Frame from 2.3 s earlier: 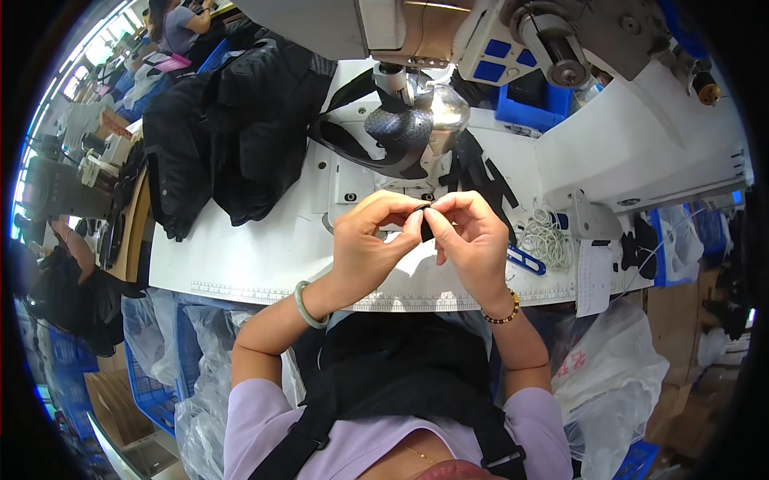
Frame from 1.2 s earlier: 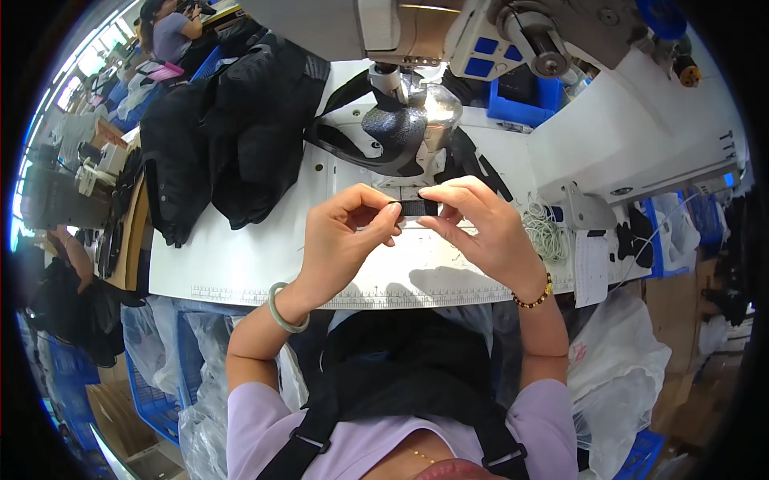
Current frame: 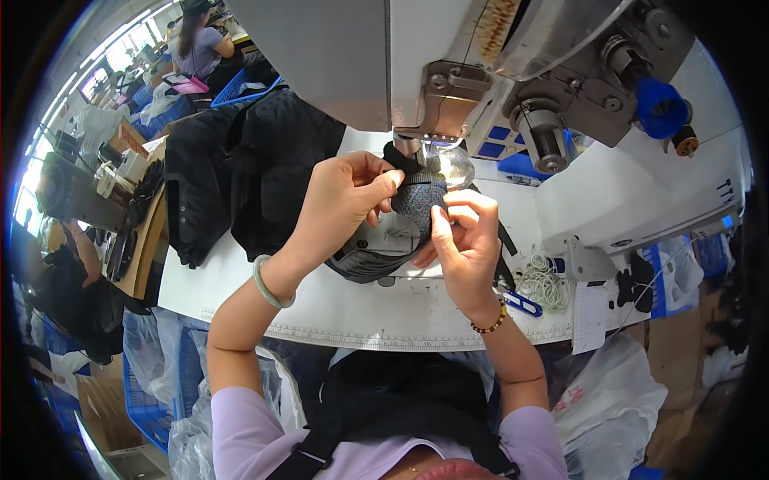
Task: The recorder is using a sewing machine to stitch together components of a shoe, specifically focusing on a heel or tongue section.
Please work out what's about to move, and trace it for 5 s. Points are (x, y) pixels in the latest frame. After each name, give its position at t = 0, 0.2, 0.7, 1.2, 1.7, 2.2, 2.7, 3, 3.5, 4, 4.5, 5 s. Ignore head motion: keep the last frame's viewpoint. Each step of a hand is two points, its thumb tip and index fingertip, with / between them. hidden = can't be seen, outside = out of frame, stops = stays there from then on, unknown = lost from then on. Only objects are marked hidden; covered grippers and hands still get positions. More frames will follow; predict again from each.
black shoe upper: (406, 218) (404, 218) (405, 214) (401, 211) (399, 206) (402, 207) (410, 210) (412, 211) (338, 283) (267, 305) (277, 307) (288, 307)
short black webbing strip: (411, 179) (412, 177) (417, 174) (418, 172) (418, 172) hidden hidden hidden hidden hidden (328, 310) hidden
left hand: (397, 175)/(394, 185) (398, 171)/(395, 184) (401, 173)/(395, 184) (406, 163)/(413, 168) (404, 164)/(413, 167) (410, 147)/(413, 155) (402, 162)/(410, 164) (404, 154)/(410, 159) (350, 253)/(352, 244) (320, 322)/(336, 317) (321, 303)/(331, 290) (347, 311)/(366, 302)
right hand: (432, 217)/(447, 201) (428, 221)/(433, 183) (427, 220)/(430, 183) (423, 224)/(430, 178) (420, 226)/(431, 179) (430, 209)/(451, 194) (425, 220)/(449, 208) (432, 217)/(459, 199) (379, 241)/(365, 189) (310, 286)/(320, 272) (347, 327)/(319, 332) (357, 316)/(347, 303)

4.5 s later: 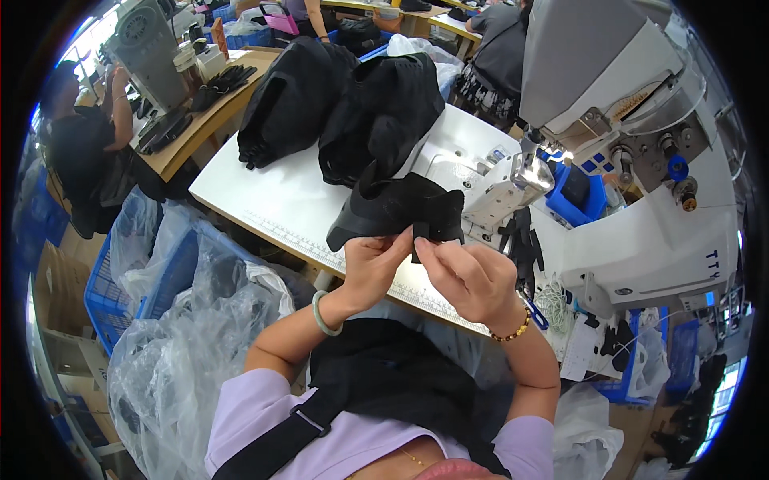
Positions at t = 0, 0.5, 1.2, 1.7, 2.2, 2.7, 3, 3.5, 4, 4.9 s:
black shoe upper: (390, 209) (393, 216) (277, 98) (278, 101) (295, 87) (295, 87) hidden hidden hidden hidden
black shoe upper: hidden hidden hidden (384, 118) (384, 118) (393, 111) (396, 63) (441, 175) (481, 168) (498, 180)
left hand: (409, 231)/(419, 225) (428, 246)/(441, 248) (253, 146)/(257, 112) (236, 110)/(242, 109) (239, 86)/(240, 85) (407, 78)/(398, 62) (387, 46)/(375, 40) (427, 155)/(440, 163) (495, 158)/(484, 171) (498, 137)/(501, 149)
right hand: (436, 255)/(423, 243) (445, 249)/(449, 231) (325, 259)/(302, 233) (256, 190)/(251, 172) (307, 231)/(294, 218) (398, 252)/(389, 240) (404, 246)/(398, 238) (430, 250)/(445, 225) (491, 196)/(483, 202) (503, 194)/(495, 197)

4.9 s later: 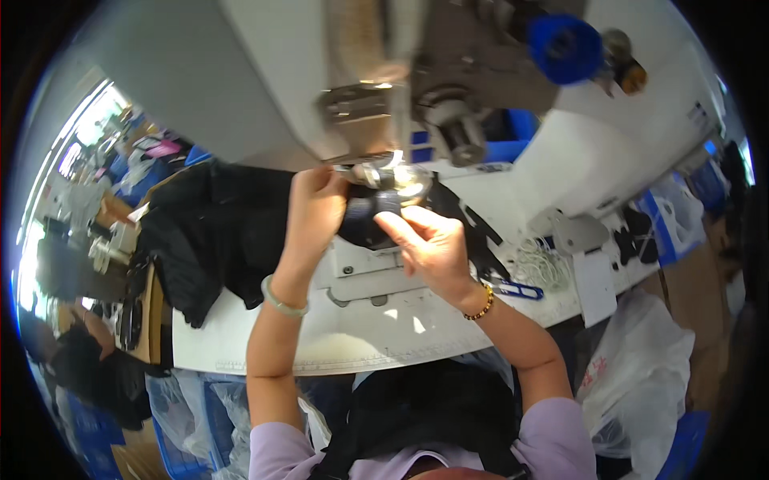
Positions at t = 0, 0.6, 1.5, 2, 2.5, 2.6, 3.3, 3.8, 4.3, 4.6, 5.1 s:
short black webbing strip: hidden (477, 215) (479, 211) (484, 201) (487, 202) (451, 252) (411, 273) (407, 266) (410, 284) (407, 288) (393, 278)
left hand: (341, 166)/(356, 171) (343, 242)/(343, 228) (417, 280)/(420, 274) (414, 278)/(419, 276) (410, 278)/(417, 276) (411, 274)/(420, 268) (399, 277)/(402, 277) (395, 278)/(392, 269) (403, 289)/(408, 273) (399, 286)/(402, 274) (387, 276)/(392, 270)
right hand: (383, 226)/(381, 230) (484, 228)/(493, 226) (480, 219)/(491, 222) (486, 201)/(490, 206) (484, 205)/(489, 209) (456, 245)/(462, 244) (423, 274)/(425, 269) (416, 274)/(416, 273) (415, 285)/(418, 277) (411, 282)/(414, 273) (402, 284)/(407, 264)

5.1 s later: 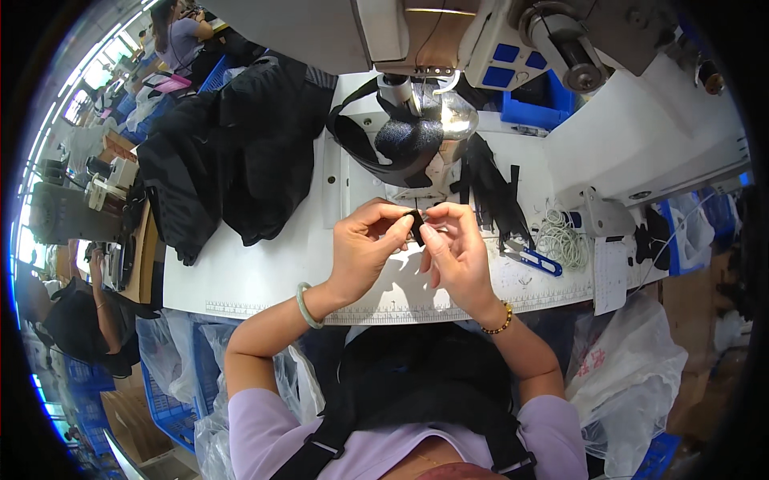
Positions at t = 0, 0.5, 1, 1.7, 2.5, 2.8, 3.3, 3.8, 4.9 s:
black shoe upper: (400, 142) (400, 142) (400, 142) (403, 168) (401, 166) (402, 167) (396, 166) (393, 153) (410, 149)
short black webbing strip: (416, 226) (441, 229) (381, 172) (412, 131) (419, 132) (420, 134) (415, 122) hidden hidden
left hand: (410, 223)/(416, 216) (424, 229)/(425, 232) (376, 175)/(378, 178) (394, 127)/(392, 141) (402, 133)/(390, 146) (404, 134)/(394, 139) (403, 114)/(408, 110) (402, 118)/(411, 118) (397, 114)/(406, 116)
right hand: (425, 234)/(433, 213) (445, 249)/(442, 209) (445, 216)/(461, 200) (424, 169)/(446, 151) (424, 174)/(430, 137) (422, 174)/(428, 139) (423, 163)/(427, 128) (418, 170)/(432, 128) (437, 169)/(461, 156)

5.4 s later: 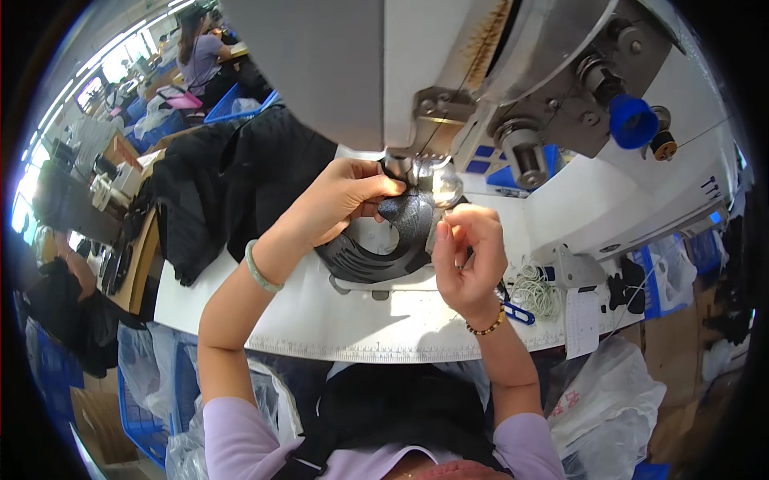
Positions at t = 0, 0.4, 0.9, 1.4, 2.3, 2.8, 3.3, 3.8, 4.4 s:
black shoe upper: (399, 228) (230, 316) (243, 332) (259, 326) (156, 242) (170, 213) (170, 213) hidden hidden
black shoe upper: hidden hidden hidden hidden (285, 179) (285, 179) (264, 118) (273, 133) (286, 148)
left hand: (395, 181)/(398, 186) (252, 276)/(238, 258) (309, 304)/(318, 291) (322, 306)/(321, 295) (153, 250)/(160, 245) (193, 145)/(190, 141) (245, 126)/(237, 144) (235, 131)/(228, 129) (254, 137)/(246, 132)
right hand: (436, 225)/(452, 210) (325, 261)/(332, 246) (313, 292)/(313, 267) (350, 332)/(332, 333) (202, 311)/(195, 301) (211, 292)/(205, 278) (333, 284)/(321, 256) (349, 259)/(347, 229) (347, 269)/(340, 249)

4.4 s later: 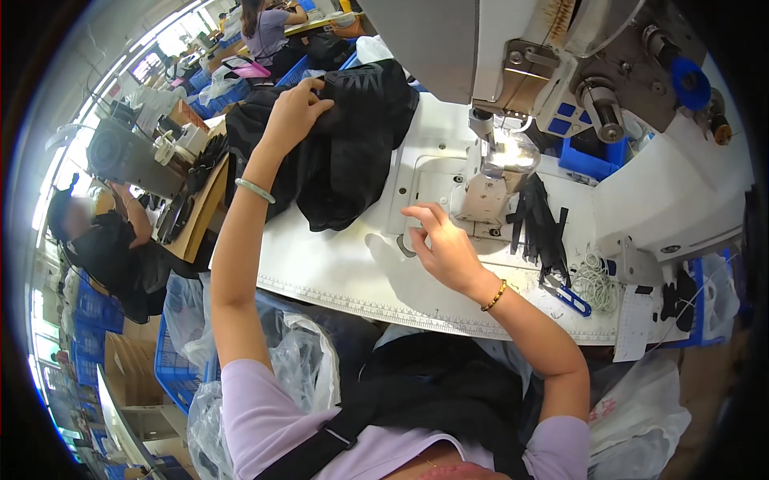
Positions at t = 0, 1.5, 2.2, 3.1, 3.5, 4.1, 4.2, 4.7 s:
black shoe upper: (361, 114) (475, 177) (465, 161) stops
short black webbing strip: hidden hidden (560, 218) (508, 239) (509, 260) (493, 252) (489, 248) (478, 254)
left hand: (328, 100)/(320, 95) (472, 112)/(473, 105) (420, 174)/(430, 157) (487, 220)/(484, 211) (495, 256)/(504, 242) (483, 248)/(486, 235) (480, 244)/(482, 233) (468, 251)/(472, 251)
right hand: (414, 235)/(410, 213) (483, 189)/(479, 188) (555, 221)/(560, 219) (519, 250)/(518, 244) (513, 255)/(513, 250) (496, 250)/(500, 235) (491, 247)/(496, 229) (492, 257)/(496, 220)

